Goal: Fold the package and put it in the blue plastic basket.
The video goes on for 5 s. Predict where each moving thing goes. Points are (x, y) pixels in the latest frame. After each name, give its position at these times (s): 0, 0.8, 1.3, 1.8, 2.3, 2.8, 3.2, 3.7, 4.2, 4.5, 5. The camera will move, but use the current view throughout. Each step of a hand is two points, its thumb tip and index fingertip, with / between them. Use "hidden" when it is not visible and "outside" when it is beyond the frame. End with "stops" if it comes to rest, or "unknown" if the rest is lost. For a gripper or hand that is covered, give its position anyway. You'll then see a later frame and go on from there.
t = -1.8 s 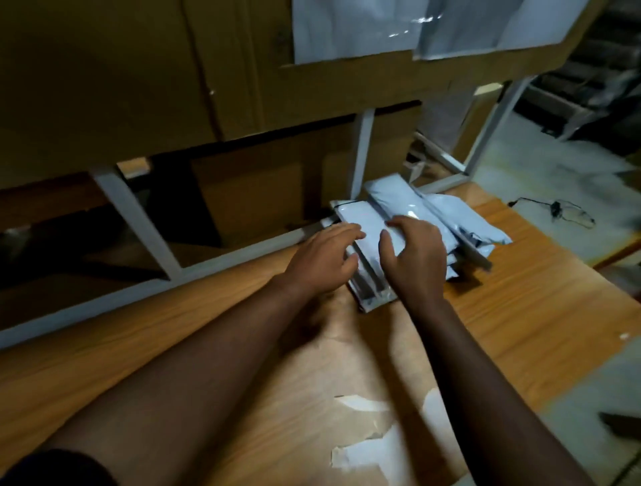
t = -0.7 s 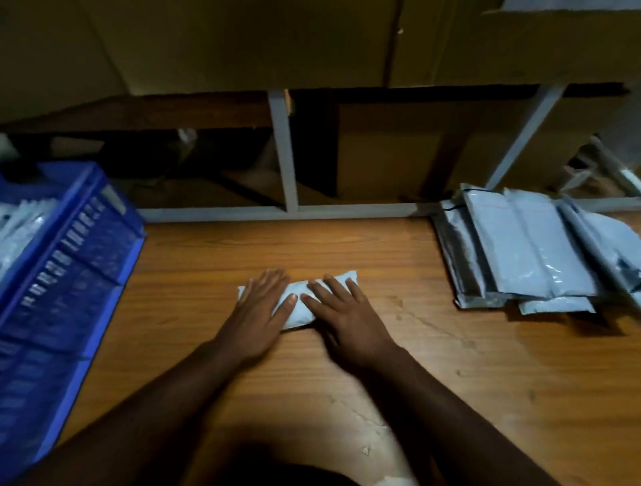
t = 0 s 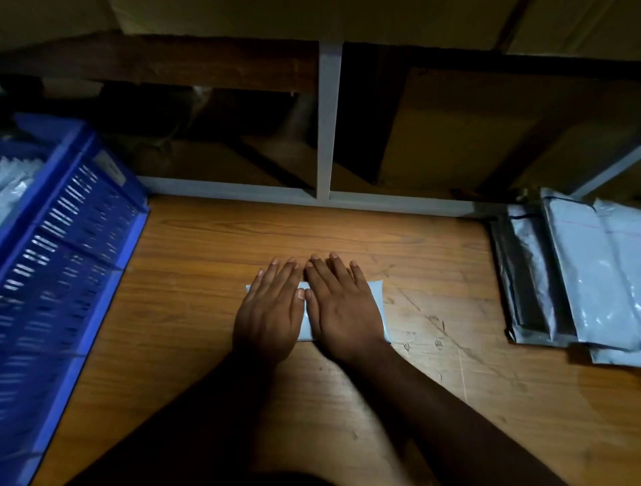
grey plastic mailer package: (314, 311) (316, 315) (318, 312) (319, 310) (319, 310) (320, 287) (326, 290) (337, 311) (339, 311) (337, 311) (359, 314)
left hand: (296, 288)/(293, 265) (301, 292)/(295, 271) (310, 289)/(306, 268) (312, 286)/(304, 264) (307, 300)/(296, 268) (290, 299)/(303, 272) (304, 301)/(310, 274) (318, 290)/(322, 280) (321, 288)/(319, 263) (322, 286)/(319, 263) (336, 294)/(329, 266)
right hand: (311, 292)/(313, 266) (312, 296)/(313, 271) (325, 291)/(326, 267) (323, 289)/(325, 265) (337, 298)/(346, 268) (366, 295)/(365, 276) (369, 325)/(364, 315) (332, 294)/(333, 275) (331, 292)/(332, 265) (329, 292)/(330, 265) (359, 299)/(362, 272)

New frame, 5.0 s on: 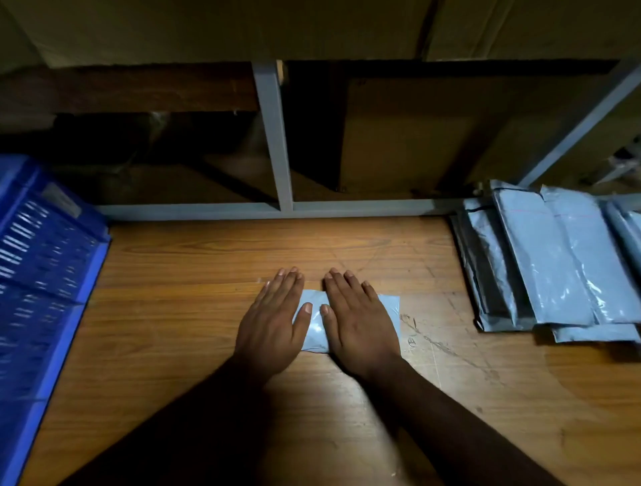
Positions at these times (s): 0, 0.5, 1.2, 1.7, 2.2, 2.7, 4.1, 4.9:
grey plastic mailer package: (330, 322) (328, 321) (334, 319) (335, 319) (331, 318) (331, 319) outside outside
left hand: (305, 304)/(298, 277) (305, 303)/(298, 279) (329, 306)/(328, 279) (320, 303)/(319, 279) (320, 305)/(316, 282) (319, 312)/(310, 284) outside outside
right hand: (329, 307)/(331, 279) (325, 304)/(326, 278) (357, 309)/(362, 280) (351, 303)/(352, 275) (333, 311)/(334, 283) (342, 314)/(350, 282) outside outside

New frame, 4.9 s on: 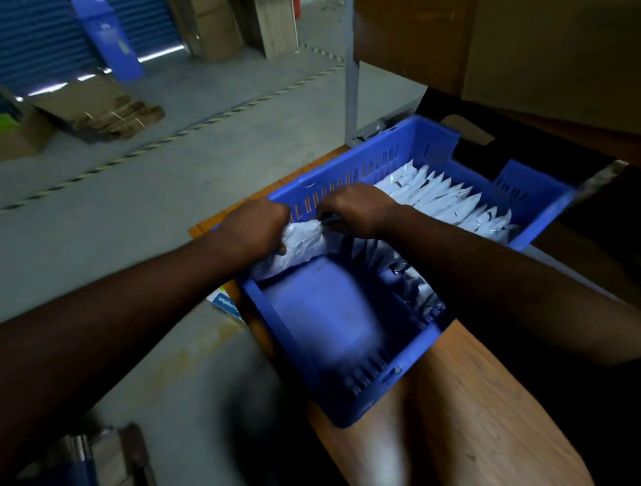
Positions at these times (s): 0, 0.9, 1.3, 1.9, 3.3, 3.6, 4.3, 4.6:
grey plastic mailer package: (298, 243) (300, 246) (304, 251) (305, 265) hidden hidden hidden hidden
left hand: (285, 252)/(281, 223) (277, 229)/(276, 221) (280, 232)/(282, 230) (338, 232)/(333, 231) outside outside outside outside
right hand: (332, 225)/(326, 219) (333, 221)/(325, 219) (338, 221)/(334, 218) (357, 215)/(356, 182) unknown

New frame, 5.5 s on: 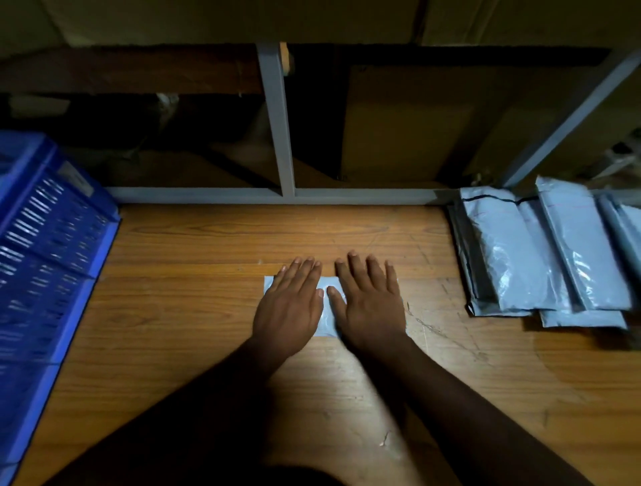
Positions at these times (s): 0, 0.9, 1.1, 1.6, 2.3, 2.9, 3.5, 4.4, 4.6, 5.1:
grey plastic mailer package: (330, 306) (331, 305) (332, 307) (333, 306) (325, 291) (318, 292) (323, 292) (327, 288) (328, 291) (324, 293)
left hand: (319, 289)/(314, 265) (323, 288)/(321, 269) (320, 289)/(320, 268) (321, 293)/(315, 266) (300, 292)/(294, 263) (297, 299)/(301, 276) (303, 281)/(300, 259) (329, 288)/(327, 263) (330, 291)/(329, 265) (323, 298)/(295, 254)
right hand: (336, 287)/(343, 260) (329, 289)/(331, 266) (328, 291)/(333, 268) (349, 299)/(359, 266) (363, 294)/(366, 274) (349, 283)/(347, 268) (314, 284)/(314, 259) (349, 283)/(349, 257) (348, 284)/(349, 259) (354, 295)/(366, 265)

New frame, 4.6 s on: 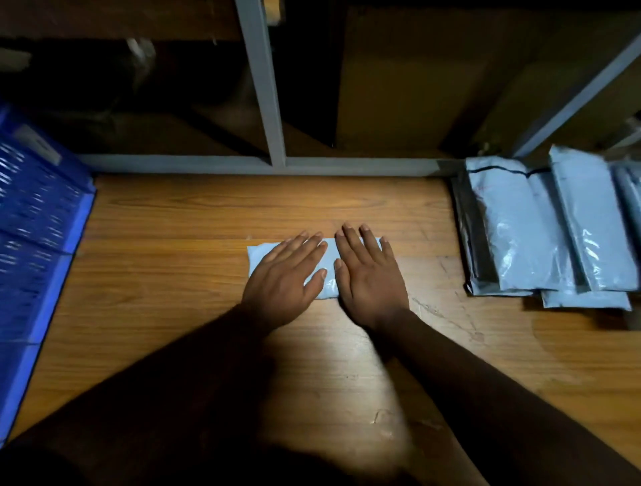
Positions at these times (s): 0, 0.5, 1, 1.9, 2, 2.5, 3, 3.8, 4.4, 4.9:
grey plastic mailer package: (320, 269) (316, 272) (317, 272) (318, 271) (318, 271) (319, 271) (301, 292) outside outside outside
left hand: (323, 269)/(322, 242) (314, 277)/(285, 230) (307, 261)/(300, 233) (300, 266)/(288, 232) (287, 259)/(281, 227) (295, 266)/(282, 229) (296, 295)/(286, 258) outside outside outside
right hand: (342, 262)/(343, 235) (348, 274)/(361, 242) (327, 265)/(329, 238) (355, 266)/(359, 238) (366, 264)/(371, 236) (357, 263)/(363, 233) (342, 297)/(346, 267) outside outside outside

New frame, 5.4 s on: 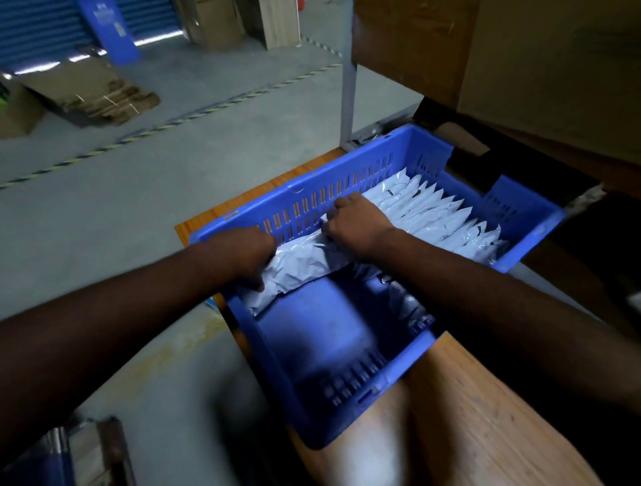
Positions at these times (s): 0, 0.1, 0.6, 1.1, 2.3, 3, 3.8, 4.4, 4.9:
left hand: (260, 295)/(260, 265) (260, 284)/(269, 263) (263, 274)/(259, 259) (269, 277)/(264, 254) outside outside outside outside outside
right hand: (334, 231)/(332, 226) (336, 231)/(334, 229) (341, 246)/(335, 244) (332, 247)/(327, 243) unknown

